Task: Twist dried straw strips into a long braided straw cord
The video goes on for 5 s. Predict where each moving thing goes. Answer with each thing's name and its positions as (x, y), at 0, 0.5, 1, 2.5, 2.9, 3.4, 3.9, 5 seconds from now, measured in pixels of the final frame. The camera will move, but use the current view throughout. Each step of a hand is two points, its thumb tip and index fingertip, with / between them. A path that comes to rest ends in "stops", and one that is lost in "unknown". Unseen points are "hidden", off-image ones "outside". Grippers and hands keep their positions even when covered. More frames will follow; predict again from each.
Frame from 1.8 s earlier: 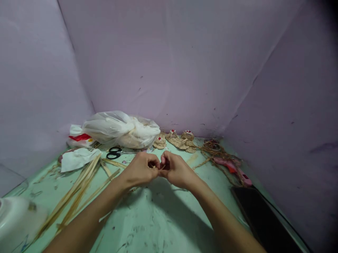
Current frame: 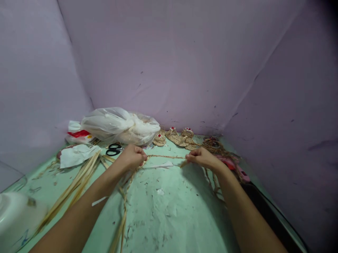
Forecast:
braided straw cord: (165, 157) (160, 154) (159, 158) (164, 171) (164, 167) (172, 155) (172, 155) (171, 159)
left hand: (146, 158)/(145, 161) (154, 158)/(153, 164) unknown
right hand: (185, 156)/(188, 160) (169, 151)/(170, 155) (159, 157)/(157, 164) (165, 178)/(170, 175) (166, 171)/(164, 162) (172, 151)/(172, 159) (174, 148)/(173, 151) (174, 164)/(173, 168)

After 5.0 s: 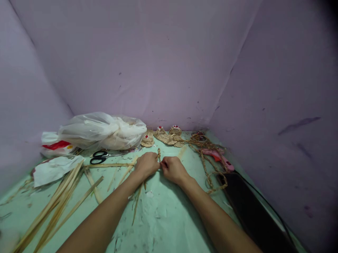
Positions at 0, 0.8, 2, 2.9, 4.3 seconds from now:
right hand: (162, 164)/(162, 168) (157, 156)/(157, 163) (162, 163)/(156, 158) (157, 164)/(158, 166) (161, 159)/(159, 162)

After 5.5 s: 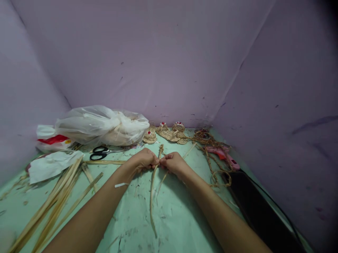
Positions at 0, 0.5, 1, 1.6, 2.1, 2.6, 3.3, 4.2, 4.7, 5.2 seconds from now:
left hand: (160, 164)/(156, 166) (159, 165)/(158, 166) (159, 158)/(159, 161) (161, 161)/(162, 155) (162, 164)/(160, 166) (161, 165)/(159, 166) (158, 166)/(158, 168) (162, 166)/(162, 168) (160, 166)/(157, 165) (161, 165)/(161, 166)
right hand: (160, 163)/(160, 166) (163, 164)/(161, 164) (164, 165)/(162, 164) (162, 163)/(162, 163) (166, 165)/(163, 167) (161, 170)/(161, 171) (162, 165)/(163, 166) (163, 166)/(163, 167) (161, 171)/(162, 171) (168, 161)/(166, 163)

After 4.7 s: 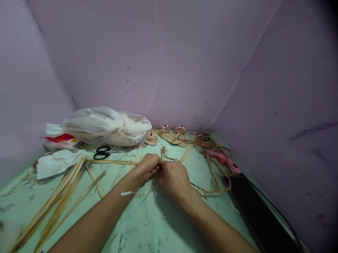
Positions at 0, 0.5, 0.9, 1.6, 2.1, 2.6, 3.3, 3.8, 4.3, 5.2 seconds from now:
dried straw strip: hidden hidden hidden hidden (128, 174) (128, 174) (142, 181) (144, 182) stops
left hand: (161, 167)/(159, 166) (163, 166)/(162, 166) (162, 167)/(162, 168) (159, 169)/(158, 171) (128, 152)/(126, 153) (123, 156)/(124, 156) (158, 167)/(155, 169) (161, 167)/(154, 169) (159, 170)/(156, 171) (154, 161)/(155, 159)
right hand: (163, 171)/(163, 171) (169, 162)/(168, 164) (167, 164)/(166, 165) (165, 167)/(167, 168) stops

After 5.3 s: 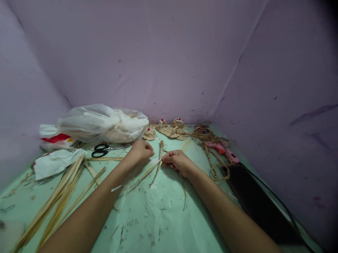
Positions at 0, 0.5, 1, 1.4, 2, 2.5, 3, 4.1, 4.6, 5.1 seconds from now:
left hand: (153, 157)/(154, 156) (164, 169)/(163, 169) (161, 160)/(163, 161) (162, 164)/(159, 163) (161, 162)/(158, 162) (158, 164)/(158, 165) (137, 153)/(138, 153) (155, 165)/(152, 167) (157, 166)/(156, 165) (162, 167)/(160, 168)
right hand: (163, 161)/(163, 162) (165, 162)/(164, 161) (163, 162)/(163, 162) (168, 164)/(166, 164) (169, 156)/(168, 158) (162, 163)/(164, 164) stops

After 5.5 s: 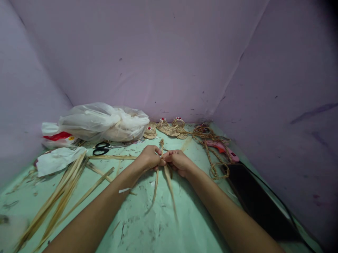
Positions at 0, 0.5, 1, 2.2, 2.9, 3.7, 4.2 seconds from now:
left hand: (164, 164)/(162, 158) (164, 160)/(162, 161) (164, 160)/(163, 161) (162, 160)/(161, 160) (162, 161)/(158, 161) (156, 164)/(156, 167) (167, 168)/(166, 169)
right hand: (165, 161)/(164, 161) (165, 160)/(164, 160) (165, 159)/(165, 159) (165, 159)/(166, 162) (169, 154)/(170, 157) (162, 163)/(163, 165) (163, 163)/(163, 163)

